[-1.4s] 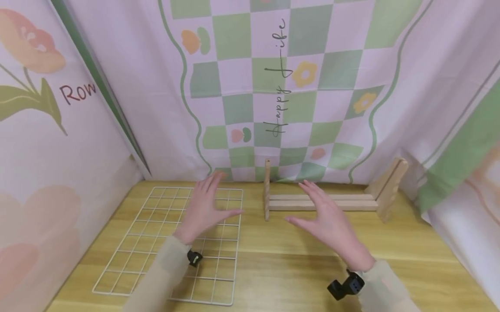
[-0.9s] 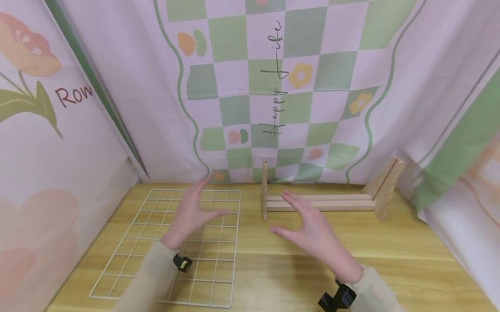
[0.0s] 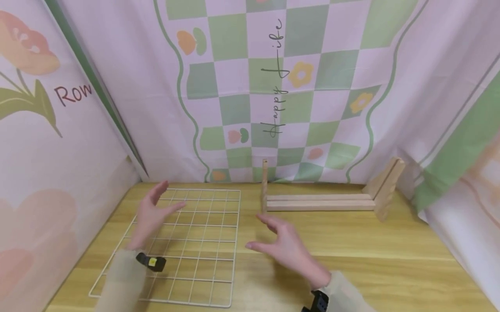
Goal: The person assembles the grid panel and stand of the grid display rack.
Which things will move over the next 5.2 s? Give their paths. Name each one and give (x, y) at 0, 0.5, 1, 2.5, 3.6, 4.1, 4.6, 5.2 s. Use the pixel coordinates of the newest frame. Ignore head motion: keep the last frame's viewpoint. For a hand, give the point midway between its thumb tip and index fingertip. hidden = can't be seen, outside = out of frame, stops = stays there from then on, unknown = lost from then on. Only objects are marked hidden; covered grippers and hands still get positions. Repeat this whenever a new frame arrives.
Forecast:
white wire grid panel: (179, 239) (179, 239) (179, 239) (179, 239) (182, 231) (182, 220) (184, 207) (179, 188)
left hand: (185, 192) (164, 203) (152, 211) (151, 219) (143, 214) (138, 202) (134, 190) (124, 179)
right hand: (262, 229) (254, 238) (248, 239) (249, 234) (251, 226) (255, 214) (257, 203) (254, 193)

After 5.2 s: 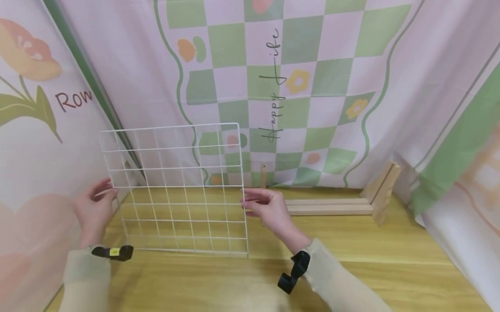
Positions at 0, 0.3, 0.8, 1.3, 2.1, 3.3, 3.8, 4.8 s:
white wire grid panel: (177, 192) (175, 186) (174, 188) (173, 190) (161, 191) stops
left hand: (123, 184) (119, 179) (119, 180) (141, 172) stops
right hand: (253, 197) (251, 197) (250, 198) (250, 199) (240, 201) (263, 193) (277, 189) (315, 189)

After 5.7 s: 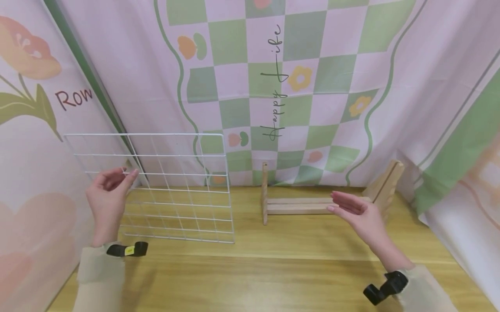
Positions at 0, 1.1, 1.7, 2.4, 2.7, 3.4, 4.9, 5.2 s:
wooden rack stand: (320, 206) (320, 206) (320, 206) (320, 206) (321, 205) (321, 206) (308, 210) (301, 211)
right hand: (343, 200) (386, 184) (410, 183) (407, 173) (402, 170) (401, 168) (394, 178) (387, 181)

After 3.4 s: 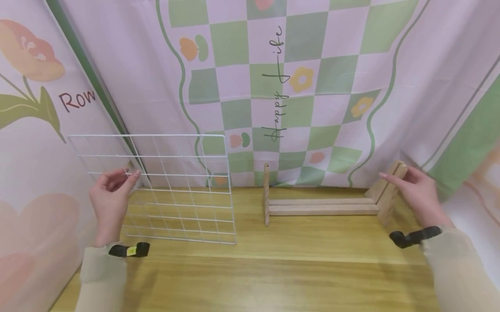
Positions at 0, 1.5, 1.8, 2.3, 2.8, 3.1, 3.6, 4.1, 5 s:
white wire grid panel: (164, 191) (164, 191) (164, 191) (164, 191) (164, 191) (164, 191) (164, 191) (166, 191) (179, 193)
wooden rack stand: (323, 207) (310, 212) (303, 213) (293, 214) (283, 215) (276, 216) (269, 217) stops
right hand: (404, 169) (397, 179) (390, 182) (377, 184) (364, 188) (357, 190) (349, 191) (347, 191) (341, 193)

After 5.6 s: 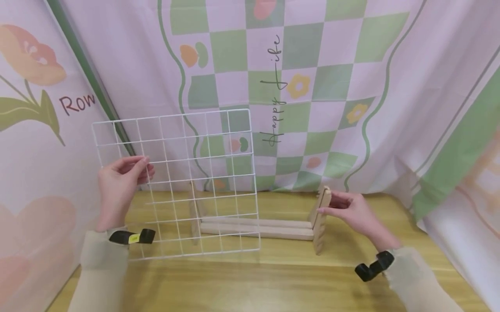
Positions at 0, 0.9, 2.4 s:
white wire grid panel: (182, 180) (195, 154) (242, 122)
wooden rack stand: (257, 228) (248, 244) (249, 246)
left hand: (159, 159) (171, 129) (221, 87)
right hand: (330, 202) (325, 217) (326, 221)

